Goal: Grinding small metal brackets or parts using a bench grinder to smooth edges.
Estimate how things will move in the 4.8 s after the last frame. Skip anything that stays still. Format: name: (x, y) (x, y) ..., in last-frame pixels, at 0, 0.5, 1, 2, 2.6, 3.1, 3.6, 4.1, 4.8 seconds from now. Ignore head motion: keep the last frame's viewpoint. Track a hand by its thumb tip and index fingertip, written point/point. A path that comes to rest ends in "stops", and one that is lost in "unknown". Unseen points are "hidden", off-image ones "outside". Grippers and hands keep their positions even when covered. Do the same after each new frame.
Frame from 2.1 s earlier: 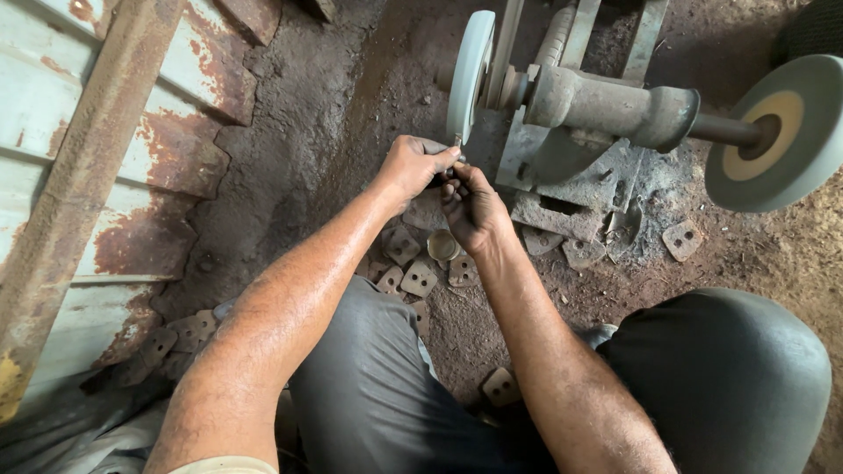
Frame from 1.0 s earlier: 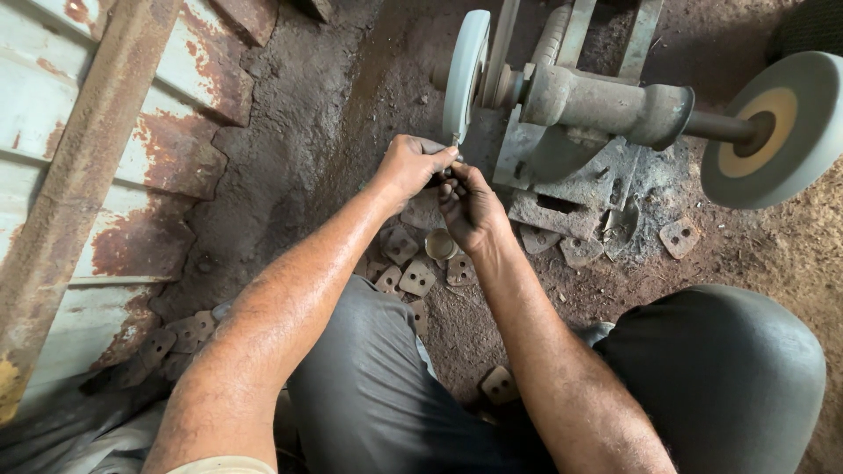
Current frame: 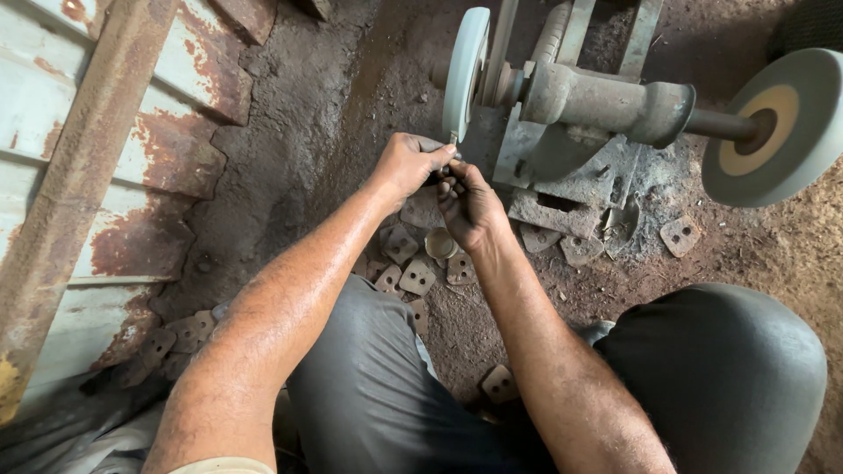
small metal tool bit: (452, 140) (454, 141) (455, 142) (455, 142) hidden hidden (486, 152) (486, 150) (487, 144)
left hand: (453, 148)/(455, 158) (455, 150)/(455, 159) (455, 150)/(456, 161) (456, 149)/(458, 160) (445, 194)/(430, 191) (465, 203)/(452, 199) (500, 148)/(499, 153) (492, 143)/(493, 151) (507, 144)/(509, 149)
right hand: (457, 160)/(455, 165) (458, 162)/(456, 167) (459, 162)/(457, 168) (460, 161)/(458, 166) (454, 209)/(458, 205) (457, 238)/(462, 239) (497, 160)/(502, 150) (493, 158)/(498, 157) (502, 147)/(508, 145)

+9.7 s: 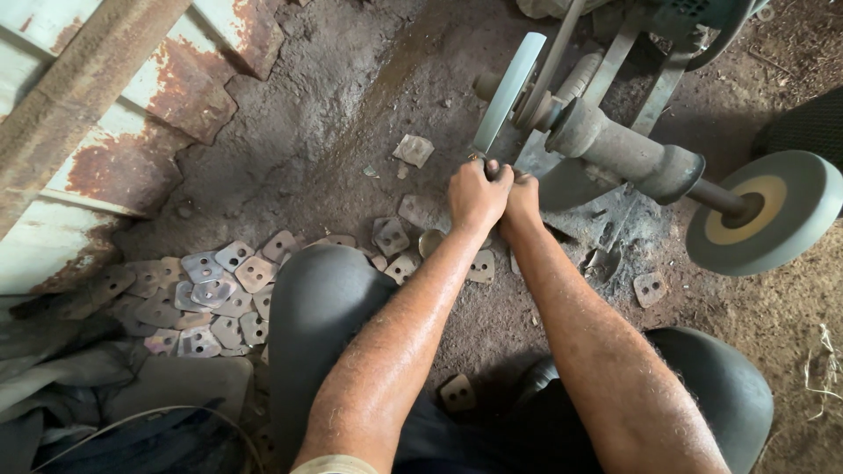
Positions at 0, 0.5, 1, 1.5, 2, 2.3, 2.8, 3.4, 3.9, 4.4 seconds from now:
left hand: (508, 166)/(493, 178) (507, 167)/(493, 178) (507, 167)/(492, 180) (513, 164)/(498, 179) (510, 164)/(495, 178) (510, 165)/(494, 177) (511, 167)/(496, 179) (513, 166)/(497, 178) (510, 165)/(495, 179) (493, 158)/(484, 170)
right hand: (492, 163)/(487, 169) (491, 162)/(487, 169) (492, 162)/(487, 171) (508, 166)/(495, 169) (505, 166)/(492, 168) (505, 165)/(491, 169) (505, 167)/(493, 170) (512, 168)/(495, 170) (507, 169)/(492, 169) (487, 170)/(481, 168)

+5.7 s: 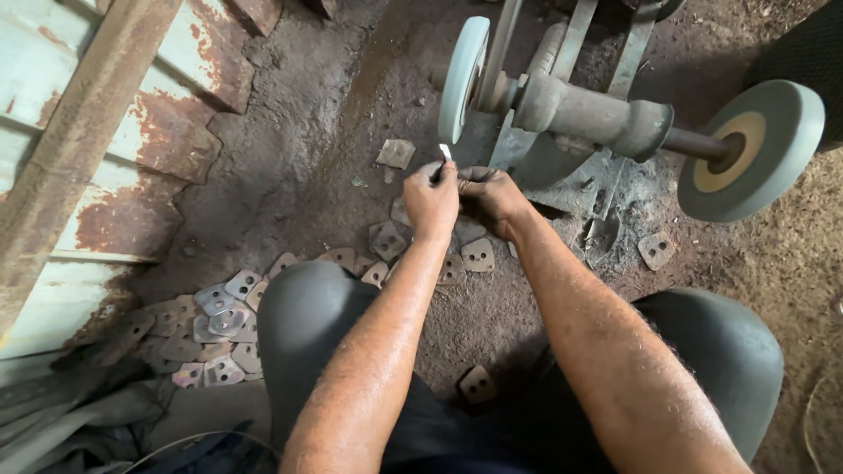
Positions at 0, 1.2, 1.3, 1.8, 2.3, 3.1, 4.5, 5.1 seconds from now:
small metal tool bit: (445, 154) hidden hidden hidden hidden (443, 143) (445, 133) (446, 131)
left hand: (449, 161)/(448, 164) (486, 195)/(460, 209) (486, 198)/(465, 205) (487, 200)/(464, 206) (481, 193)/(458, 201) (451, 141)/(455, 148) (476, 129)/(462, 152) (476, 137)/(464, 152)
right hand: (454, 180)/(450, 177) (489, 193)/(458, 198) (503, 199)/(482, 210) (495, 209)/(487, 206) (454, 194)/(449, 199) (452, 159)/(461, 152) (457, 139)/(463, 152) (456, 135)/(456, 150)

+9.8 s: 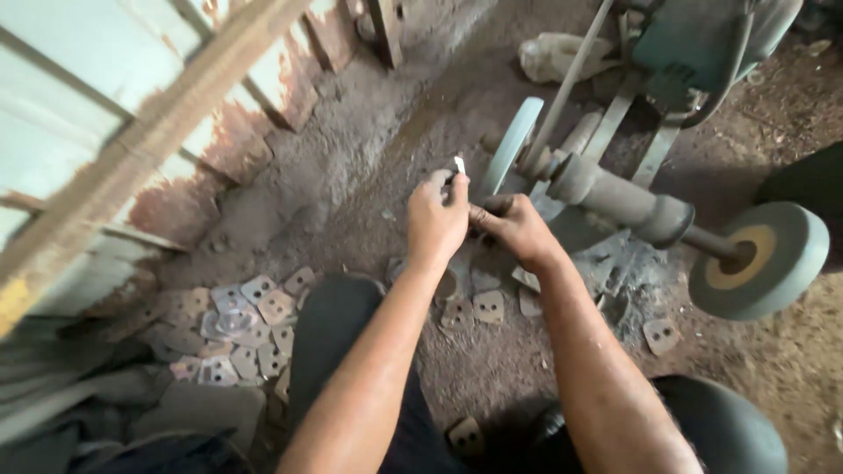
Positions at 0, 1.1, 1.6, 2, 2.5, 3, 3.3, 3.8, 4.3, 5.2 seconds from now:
small metal tool bit: (460, 167) (459, 183) (458, 192) (458, 196) (454, 197) (454, 200) (454, 193) (452, 195) (454, 196) hidden
left hand: (459, 178)/(452, 180) (452, 193)/(447, 187) (453, 195)/(449, 198) (453, 199)/(446, 205) (449, 200)/(442, 207) (448, 202)/(441, 213) (445, 199)/(442, 199) (447, 202)/(443, 205) (449, 201)/(444, 206) (468, 219)/(460, 223)
right hand: (468, 209)/(464, 208) (478, 182)/(471, 177) (467, 172)/(468, 187) (467, 174)/(465, 185) (463, 178)/(464, 191) (461, 179)/(465, 193) (472, 185)/(467, 187) (461, 177)/(463, 193) (463, 180)/(464, 194) (445, 283)/(448, 280)

